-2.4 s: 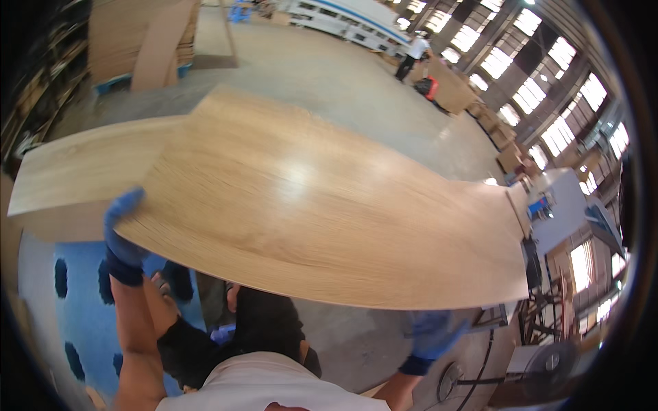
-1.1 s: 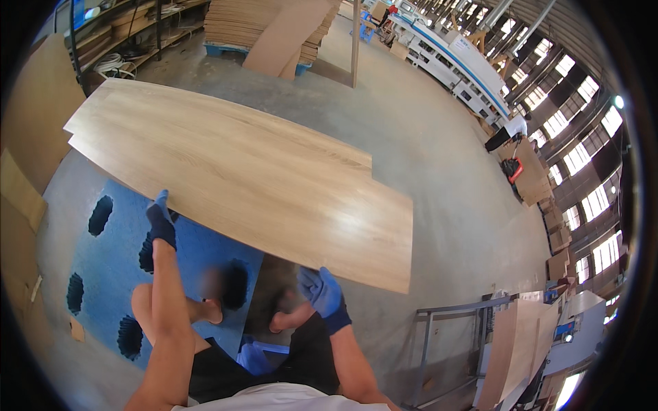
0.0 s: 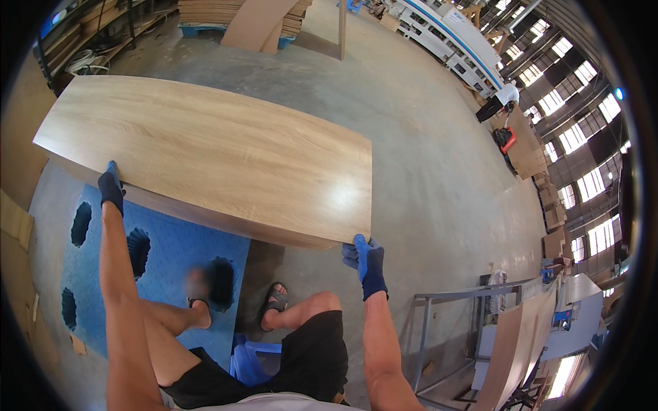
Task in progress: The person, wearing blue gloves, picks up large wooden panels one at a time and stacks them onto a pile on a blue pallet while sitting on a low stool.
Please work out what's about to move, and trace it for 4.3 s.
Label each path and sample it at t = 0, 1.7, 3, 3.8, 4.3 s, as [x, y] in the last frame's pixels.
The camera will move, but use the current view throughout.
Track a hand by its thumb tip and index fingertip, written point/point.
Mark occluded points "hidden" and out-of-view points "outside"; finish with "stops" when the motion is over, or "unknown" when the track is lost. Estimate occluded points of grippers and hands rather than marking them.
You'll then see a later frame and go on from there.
light oak wooden panel: [206, 149] [245, 151] [181, 142] stops
light oak wooden panel: hidden [540, 336] [529, 379] [453, 354] [345, 362]
left hand: [111, 158]/[119, 172] [113, 162]/[115, 161] [336, 303]/[337, 309] [294, 380]/[294, 363] [101, 262]/[113, 242]
right hand: [359, 236]/[354, 237] [351, 230]/[343, 237] outside outside/[479, 406] outside/[502, 405]

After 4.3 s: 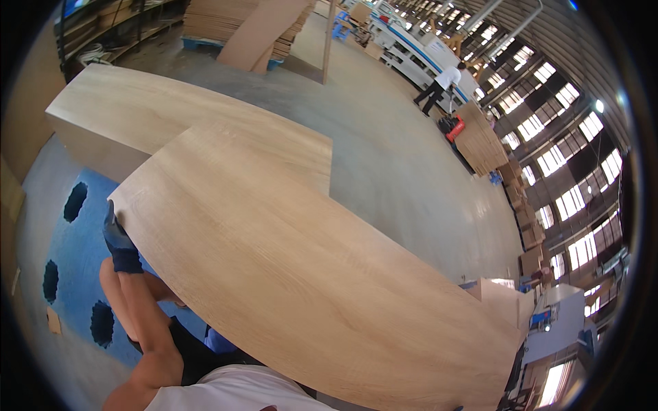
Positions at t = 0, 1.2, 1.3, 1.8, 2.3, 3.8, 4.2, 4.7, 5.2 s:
light oak wooden panel: [298, 277] [200, 157] [199, 156] [196, 143] [187, 136] [202, 128] stops
light oak wooden panel: hidden hidden hidden hidden hidden [502, 324] [502, 324] [472, 364] [415, 287]
left hand: [107, 202]/[119, 190] [130, 153]/[132, 160] [129, 150]/[130, 159] [128, 133]/[130, 145] [130, 129]/[132, 145] [249, 285]/[246, 289] [252, 289]/[248, 290] [265, 294]/[259, 296] [361, 365]/[373, 328]
right hand: [480, 397]/[480, 383] [346, 239]/[342, 238] [341, 234]/[337, 235] [329, 213]/[324, 216] [327, 207]/[321, 210] [424, 347]/[419, 337] [452, 409]/[455, 392] outside/[457, 405] [393, 362]/[391, 342]

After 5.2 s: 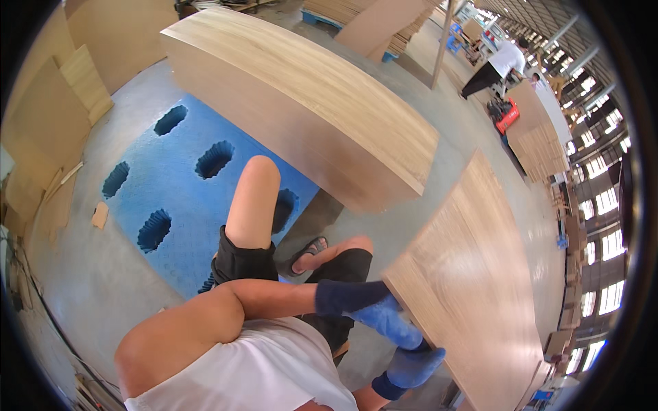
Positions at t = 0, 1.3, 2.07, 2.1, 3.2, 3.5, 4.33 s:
light oak wooden panel: [478, 283] [318, 123] [319, 92] [319, 91] [318, 85] [343, 96] [353, 105]
left hand: [422, 323]/[442, 293] [213, 80]/[215, 79] [240, 79]/[240, 91] [238, 79]/[240, 90] [245, 71]/[243, 83] [260, 82]/[258, 93] [332, 224]/[329, 229]
right hand: [435, 347]/[439, 329] [451, 259]/[448, 247] [419, 202]/[413, 205] [420, 200]/[413, 204] [420, 195]/[413, 196] [421, 206]/[415, 203] outside

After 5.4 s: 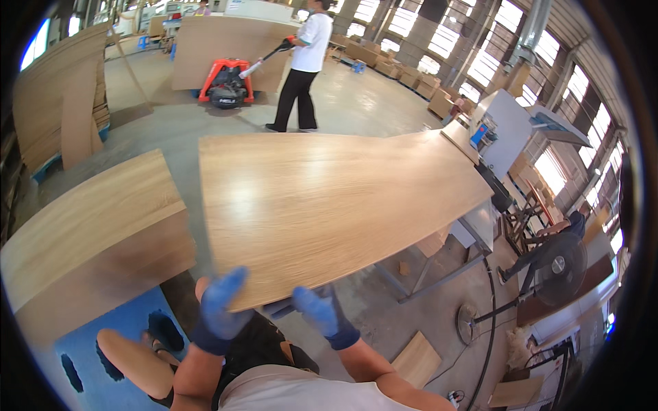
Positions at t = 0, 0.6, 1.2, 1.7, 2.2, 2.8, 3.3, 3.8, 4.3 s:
light oak wooden panel: [334, 200] [200, 272] [110, 248] [48, 221] [61, 221] [41, 236] [35, 230] [28, 228] [33, 208]
left hand: [248, 291]/[245, 273] [25, 309]/[32, 289] [36, 327]/[35, 320] [45, 289]/[50, 291] [39, 278]/[47, 283] [34, 273]/[44, 282] stops
right hand: [307, 288]/[292, 274] [461, 254]/[469, 243] [286, 201]/[275, 193] [208, 219]/[204, 223] [196, 195]/[198, 201] [183, 194]/[183, 201] [179, 196]/[181, 203] [178, 193]/[179, 202] [183, 193]/[184, 201]

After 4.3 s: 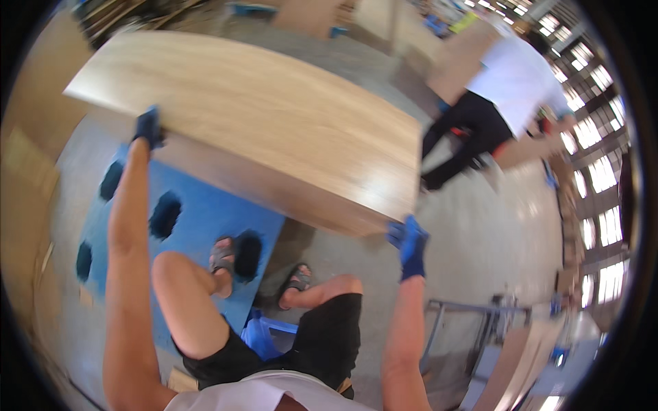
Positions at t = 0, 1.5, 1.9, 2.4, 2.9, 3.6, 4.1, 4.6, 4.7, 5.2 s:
light oak wooden panel: [252, 113] [114, 88] [114, 88] [114, 88] [114, 88] hidden hidden hidden hidden hidden
light oak wooden panel: hidden [513, 393] outside [391, 355] [265, 263] [247, 106] [253, 115] [217, 109] [215, 107] [318, 141]
left hand: [156, 104]/[163, 119] [412, 356]/[411, 359] [341, 362]/[354, 356] [102, 166]/[115, 147] [95, 160]/[103, 150] [150, 117]/[150, 125] [154, 108]/[153, 122] [156, 107]/[154, 124] [157, 107]/[155, 124] [167, 120]/[175, 126]
right hand: [411, 216]/[402, 217] outside outside outside [475, 347]/[473, 328] [414, 215]/[406, 219] [408, 212]/[401, 217] [410, 213]/[404, 217] [411, 213]/[405, 217] [423, 264]/[413, 256]

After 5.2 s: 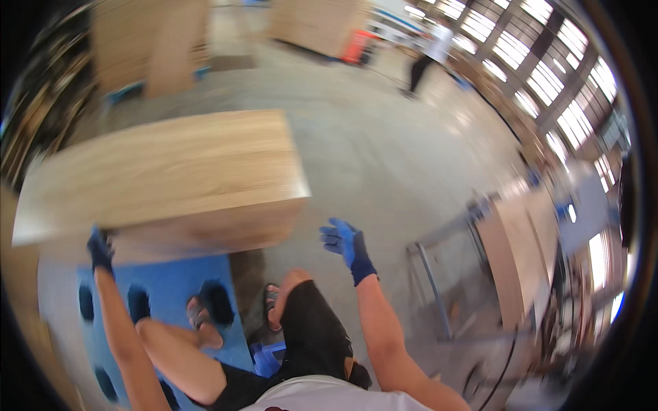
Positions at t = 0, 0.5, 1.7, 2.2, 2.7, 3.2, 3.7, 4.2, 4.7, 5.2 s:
light oak wooden panel: [542, 228] [542, 228] [513, 254] [409, 249] [303, 274] [215, 234] [157, 199] [150, 182] [137, 173] [137, 174]
left hand: [95, 225]/[103, 226] [236, 265]/[241, 265] [329, 305]/[332, 306] [249, 329]/[252, 314] [87, 302]/[92, 285] [62, 287]/[65, 276] [86, 243]/[90, 247] [80, 224]/[89, 236] [78, 212]/[87, 228] [79, 212]/[88, 225]
right hand: [344, 223]/[336, 221] [482, 312]/[475, 303] [514, 340]/[506, 332] [482, 343]/[463, 331] [526, 337]/[526, 323] [440, 280]/[431, 263] [341, 236]/[330, 236] [314, 201]/[311, 206] [307, 187]/[305, 194] [308, 182]/[306, 191]

